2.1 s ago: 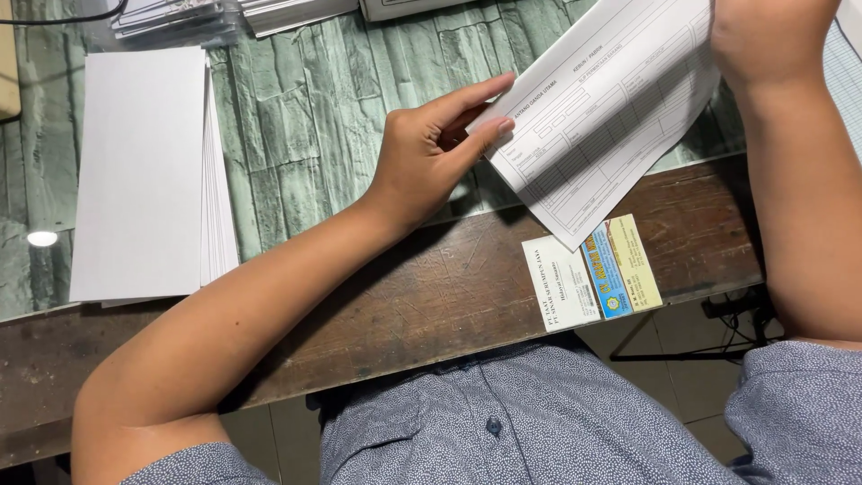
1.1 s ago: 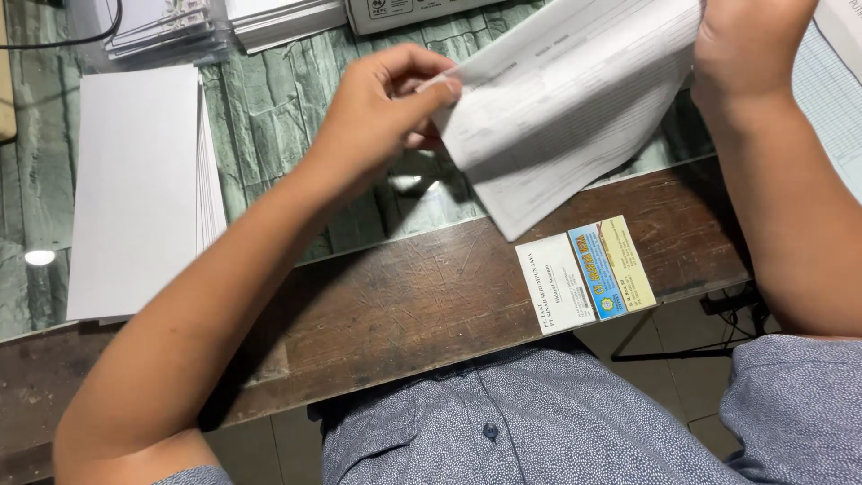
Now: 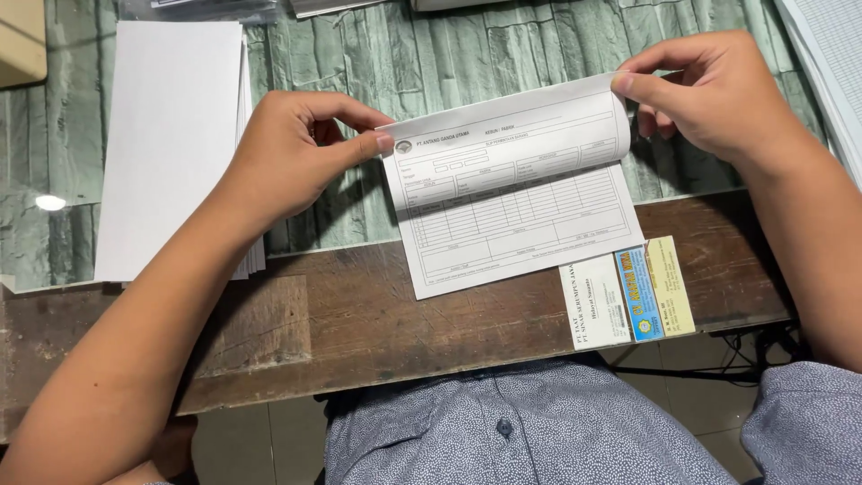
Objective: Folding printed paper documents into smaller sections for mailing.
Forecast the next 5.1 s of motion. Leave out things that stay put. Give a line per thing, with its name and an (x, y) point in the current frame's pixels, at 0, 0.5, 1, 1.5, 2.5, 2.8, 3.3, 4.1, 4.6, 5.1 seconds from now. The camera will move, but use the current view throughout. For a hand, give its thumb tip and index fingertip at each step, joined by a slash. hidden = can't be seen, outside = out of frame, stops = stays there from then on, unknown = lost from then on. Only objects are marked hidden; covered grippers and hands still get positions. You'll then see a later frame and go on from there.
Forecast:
white printed paper form: (510, 185) (507, 183) (505, 184) (502, 182) (499, 201) (497, 209) (493, 214) (497, 210) (498, 209) (490, 328)
left hand: (393, 142)/(392, 134) (390, 136)/(390, 126) (387, 134)/(386, 120) (382, 124)/(383, 118) (396, 161)/(399, 162) (391, 164)/(399, 158) (500, 311)/(494, 207) (461, 322)/(452, 215) (427, 326)/(414, 220) (387, 376)/(389, 335)
right hand: (615, 82)/(617, 84) (613, 87)/(612, 87) (612, 89)/(614, 88) (612, 88)/(612, 90) (542, 212)/(516, 180) (529, 238)/(486, 196) (537, 246)/(492, 199) (638, 242)/(596, 180) (622, 249)/(593, 180) (596, 356)/(577, 300)

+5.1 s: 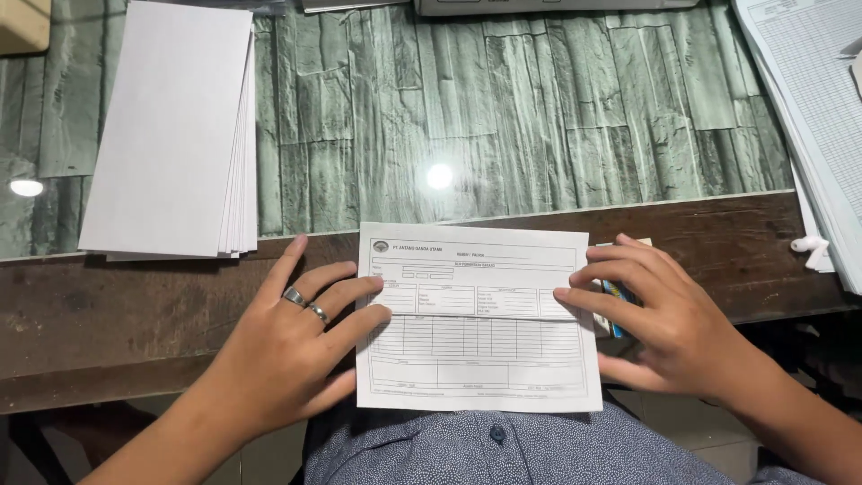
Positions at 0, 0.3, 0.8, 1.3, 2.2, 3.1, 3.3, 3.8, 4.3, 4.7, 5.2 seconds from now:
white printed paper form: (477, 318) (475, 304) (499, 183) (476, 131) (480, 133) (488, 166) (485, 149) (490, 190) (489, 220) (494, 182) (476, 168)
left hand: (374, 361)/(378, 320) (362, 301)/(371, 299) (360, 269)/(355, 195) (400, 148)/(402, 122) (387, 152)/(396, 146) (392, 175)/(392, 154) (383, 157)/(379, 83) (381, 177)/(405, 175) (400, 181)/outside (396, 150)/(396, 136) (384, 144)/(390, 123)
right hand: (577, 350)/(561, 294) (584, 299)/(563, 279) (631, 212)/(619, 193) (563, 138)/(566, 146) (576, 134)/(565, 115) (583, 136)/(570, 90) (594, 120)/(592, 53) (561, 205)/(541, 149) (425, 175)/(429, 102) (460, 64)/(472, 64) (437, 74)/(432, 11)

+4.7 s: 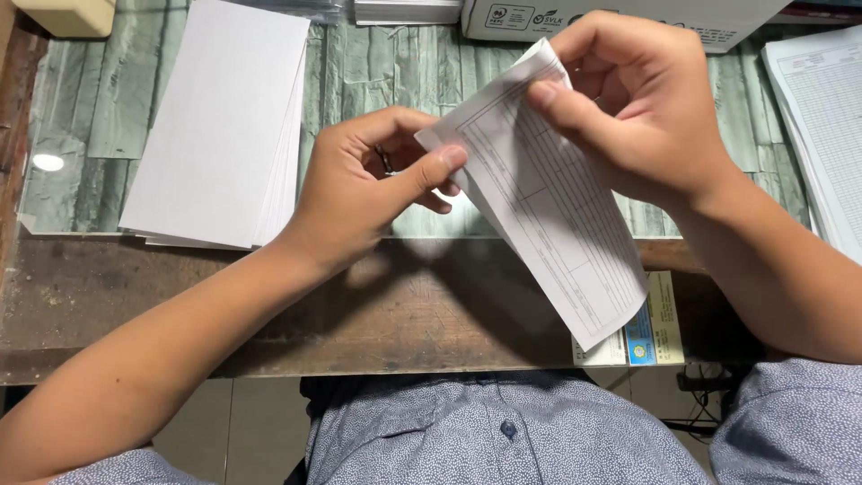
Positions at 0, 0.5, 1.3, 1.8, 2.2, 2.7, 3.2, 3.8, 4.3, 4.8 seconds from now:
white printed paper form: (550, 199) (534, 184) (534, 175) (528, 182) (528, 178) (536, 201) (538, 210) (531, 191) (526, 188) (521, 176)
left hand: (461, 160)/(459, 147) (451, 154)/(457, 135) (442, 146)/(460, 127) (449, 147)/(458, 117) (448, 149)/(456, 120) (460, 162)/(465, 134) (464, 169)/(472, 147) (449, 147)/(453, 118) (445, 143)/(450, 115) (486, 190)/(477, 197)
right hand: (530, 86)/(539, 87) (506, 93)/(511, 35) (509, 98)/(523, 45) (498, 114)/(516, 54) (513, 96)/(528, 44) (478, 121)/(479, 98) (465, 130)/(474, 114) (514, 66)/(515, 77) (525, 52)/(511, 60) (545, 25)/(532, 33)

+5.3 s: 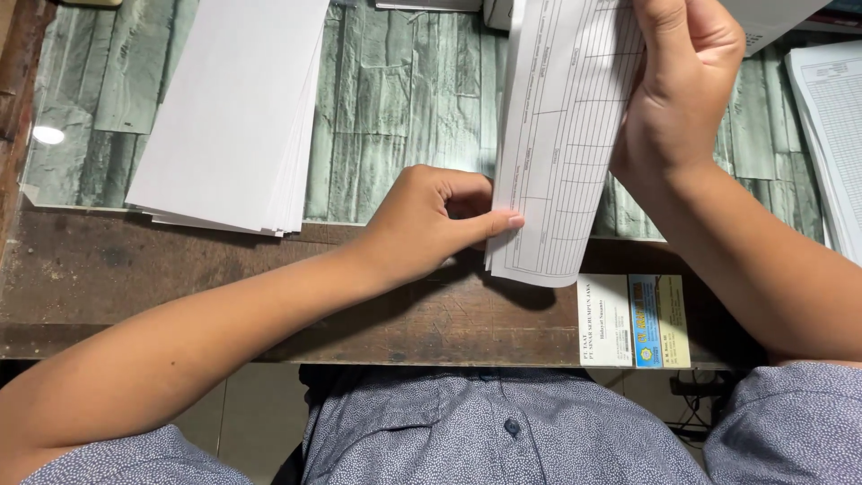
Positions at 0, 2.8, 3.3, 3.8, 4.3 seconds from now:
white printed paper form: (563, 128) (568, 122) (587, 117) (600, 110) (562, 157)
left hand: (517, 220)/(493, 239) (515, 222)/(512, 217) (517, 234)/(513, 231) (551, 255)/(534, 215) (520, 115)/(514, 125)
right hand: outside/(649, 37) outside/(685, 49) outside/(698, 10) unknown

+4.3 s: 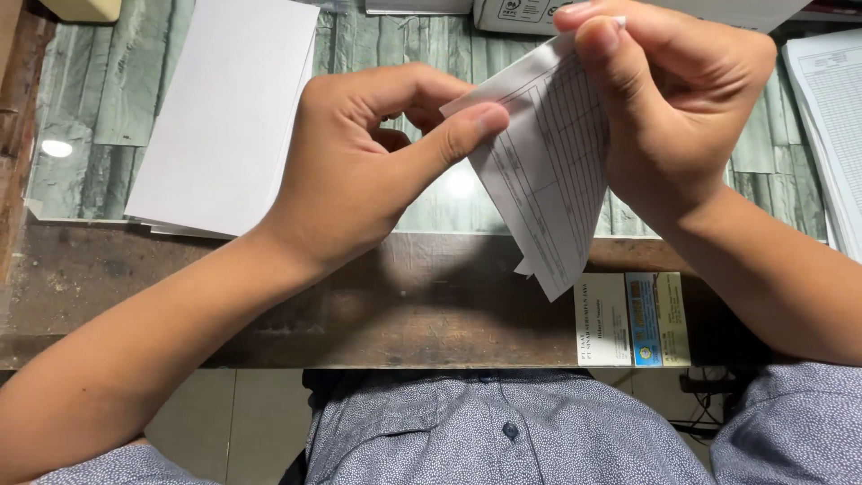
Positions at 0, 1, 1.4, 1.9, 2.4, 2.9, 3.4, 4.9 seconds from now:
white printed paper form: (545, 155) (568, 189) (556, 176) (529, 134) (523, 117) (516, 135) (541, 205) (497, 219)
left hand: (499, 115)/(494, 124) (581, 106)/(571, 100) (453, 89)/(440, 85) (335, 65)/(321, 70) (304, 51)/(293, 46) (405, 114)/(404, 30) (556, 176)/(541, 179) (547, 160)/(544, 162)
right hand: (598, 20)/(572, 23) (550, 96)/outside (551, 133)/(565, 127) (631, 144)/(644, 132) (689, 119)/(707, 97) (645, 116)/(650, 91) (591, 199)/(584, 174) (562, 207)/(573, 154)

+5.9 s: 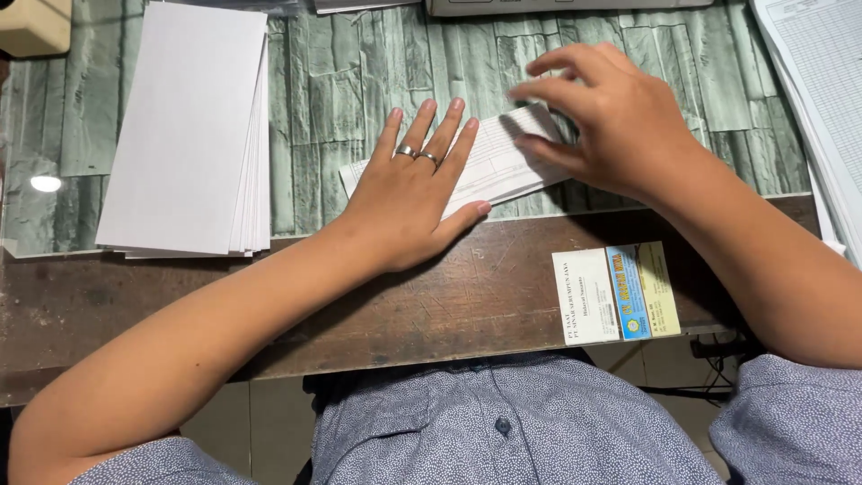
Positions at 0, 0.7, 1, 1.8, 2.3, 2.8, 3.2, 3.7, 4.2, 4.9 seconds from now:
white printed paper form: (474, 164) (452, 164) (452, 163) (454, 162) (451, 167) (457, 167) stops
left hand: (492, 208)/(475, 122) (443, 209)/(474, 178) (441, 210)/(474, 184) (446, 213)/(474, 187) (473, 242)/(469, 197) (513, 190)/(490, 161) (427, 201)/(412, 124) (411, 207)/(389, 128) (414, 211)/(389, 128) (413, 228)/(406, 149)
right hand: (523, 146)/(518, 92) (547, 195)/(515, 184) (548, 195)/(518, 185) (552, 192)/(525, 187) (487, 205)/(457, 145) (513, 189)/(507, 121) (511, 190)/(504, 116) (522, 186)/(539, 105) (509, 208)/(519, 116) (527, 192)/(542, 104)

